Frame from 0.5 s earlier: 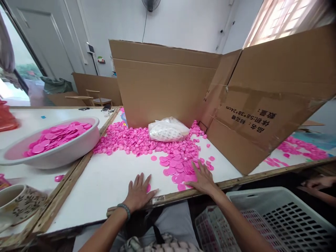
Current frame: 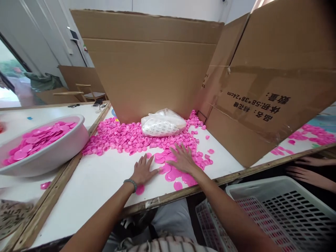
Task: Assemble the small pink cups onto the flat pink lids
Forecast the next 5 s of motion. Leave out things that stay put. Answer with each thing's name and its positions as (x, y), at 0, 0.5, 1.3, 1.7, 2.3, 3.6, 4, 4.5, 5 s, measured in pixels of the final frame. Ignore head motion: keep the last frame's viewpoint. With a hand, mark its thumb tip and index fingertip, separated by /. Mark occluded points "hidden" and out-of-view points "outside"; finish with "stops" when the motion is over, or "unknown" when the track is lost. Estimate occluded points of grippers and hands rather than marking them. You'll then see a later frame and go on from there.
flat pink lid: (140, 189) (140, 189) (140, 189) (140, 189) (135, 182) (133, 187) (132, 187) (126, 183) (127, 185)
small pink cup: hidden hidden (141, 175) (137, 175) (144, 171) (135, 183) (134, 183) hidden hidden
left hand: (158, 171)/(152, 158) (158, 163)/(152, 152) (130, 163)/(124, 152) (117, 172)/(117, 167) (137, 184)/(135, 178) (131, 186)/(132, 181) (133, 186)/(133, 180) (127, 181)/(122, 181) (128, 179)/(121, 178)
right hand: (169, 163)/(172, 148) (167, 143)/(171, 140) (129, 148)/(130, 140) (139, 172)/(136, 172) (141, 173)/(140, 175) (138, 184)/(134, 188) (135, 184)/(132, 187) (126, 183)/(123, 177) (124, 187)/(125, 182)

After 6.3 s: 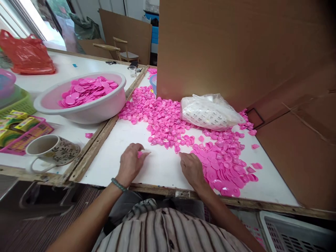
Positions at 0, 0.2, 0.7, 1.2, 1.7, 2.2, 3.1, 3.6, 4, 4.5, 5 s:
flat pink lid: hidden (169, 161) (161, 161) (163, 158) (162, 156) (164, 156) (163, 158) (164, 163) (165, 160) (163, 164) (133, 150)
small pink cup: hidden hidden (176, 149) (175, 146) (162, 153) (165, 153) hidden hidden hidden hidden hidden
left hand: (146, 152)/(143, 150) (163, 164)/(160, 159) (166, 164)/(164, 154) (163, 161)/(163, 154) (162, 158)/(163, 151) (162, 158)/(164, 151) (164, 160)/(162, 156) (166, 161)/(159, 157) (165, 164)/(160, 158) (165, 163)/(158, 159) (135, 152)/(131, 151)
right hand: (183, 159)/(178, 156) (174, 158)/(172, 156) (180, 151)/(176, 150) (178, 147)/(175, 146) (168, 155)/(165, 157) (171, 154)/(165, 156) (167, 154)/(164, 153) (164, 165)/(160, 159) (164, 164)/(162, 156) (164, 166)/(162, 159) (176, 156)/(173, 156)

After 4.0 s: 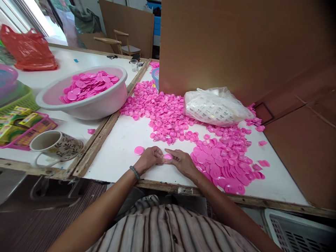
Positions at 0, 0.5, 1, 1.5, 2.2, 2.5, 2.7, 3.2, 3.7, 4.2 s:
flat pink lid: (168, 157) (165, 161) (136, 147) (132, 146) stops
flat pink lid: hidden hidden hidden (168, 157) (165, 158) (165, 158) (164, 159) (164, 162) (164, 167) (148, 158)
small pink cup: hidden hidden hidden (176, 145) (165, 155) hidden hidden hidden hidden hidden
left hand: (168, 161)/(162, 155) (167, 160)/(160, 156) (137, 149)/(133, 148) (168, 160)/(167, 152) (168, 159)/(168, 150) (168, 161)/(164, 156) (167, 160)/(161, 156) (168, 158)/(159, 154) (169, 164)/(160, 157) (148, 154)/(146, 153)
right hand: (166, 161)/(164, 153) (167, 163)/(165, 156) (179, 153)/(176, 153) (176, 144)/(175, 148) (172, 157)/(169, 160) (168, 155)/(165, 150) (165, 164)/(159, 156) (164, 164)/(164, 159) (163, 171)/(163, 164) (180, 154)/(177, 153)

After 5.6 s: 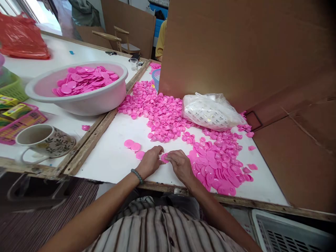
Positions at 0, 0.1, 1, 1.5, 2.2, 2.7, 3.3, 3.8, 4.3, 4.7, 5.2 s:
left hand: (165, 161)/(164, 154) (164, 160)/(164, 154) (163, 159)/(165, 149) (162, 159)/(165, 150) (167, 162)/(163, 156) (166, 160)/(161, 159) (163, 157)/(157, 158) (166, 160)/(158, 157) (165, 157)/(158, 159) (169, 162)/(159, 160) (162, 158)/(158, 155)
right hand: (170, 158)/(165, 158) (169, 157)/(164, 159) (169, 156)/(165, 160) (167, 157)/(165, 161) (167, 155)/(164, 153) (166, 161)/(167, 162) (162, 167)/(163, 157) (163, 169)/(162, 160) (163, 164)/(165, 161) (164, 165)/(163, 160) (174, 154)/(175, 146)

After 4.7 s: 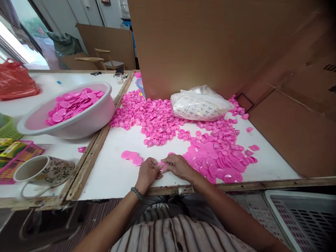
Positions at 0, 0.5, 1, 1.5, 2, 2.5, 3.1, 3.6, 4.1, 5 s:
flat pink lid: (138, 161) (138, 161) (138, 161) (138, 161) (138, 158) (139, 156) hidden hidden (140, 154) (140, 154)
flat pink lid: (162, 167) (160, 164) (159, 166) (159, 166) (159, 166) (158, 160) (146, 160) (140, 161) stops
small pink cup: hidden hidden hidden hidden hidden hidden hidden hidden (169, 147) (174, 155)
left hand: (167, 163)/(158, 164) (159, 161)/(156, 159) (176, 164)/(175, 155) (169, 164)/(170, 153) (149, 150)/(149, 141) (139, 160)/(138, 150) (150, 168)/(149, 149) (145, 164)/(145, 154) (163, 160)/(165, 150) (170, 165)/(171, 151)
right hand: (163, 168)/(161, 163) (170, 155)/(169, 146) (194, 153)/(191, 137) (179, 151)/(178, 139) (171, 144)/(166, 140) (154, 165)/(153, 158) (151, 163)/(145, 156) (168, 155)/(166, 156) (168, 148)/(168, 152) (179, 157)/(173, 159)

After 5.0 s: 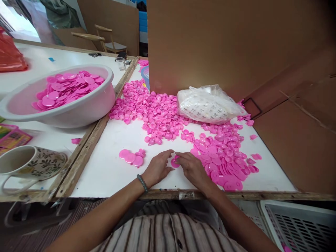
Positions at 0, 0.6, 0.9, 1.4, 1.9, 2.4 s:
flat pink lid: (175, 163) (174, 165) (171, 170) (170, 168) (169, 163) (167, 165)
small pink cup: (176, 158) (174, 161) (173, 164) (179, 162) (174, 159) (167, 161)
right hand: (182, 161)/(175, 162) (181, 166)/(174, 164) (177, 160)/(172, 160) (180, 164)/(178, 163) (177, 161)/(176, 165) (172, 166)/(170, 169)

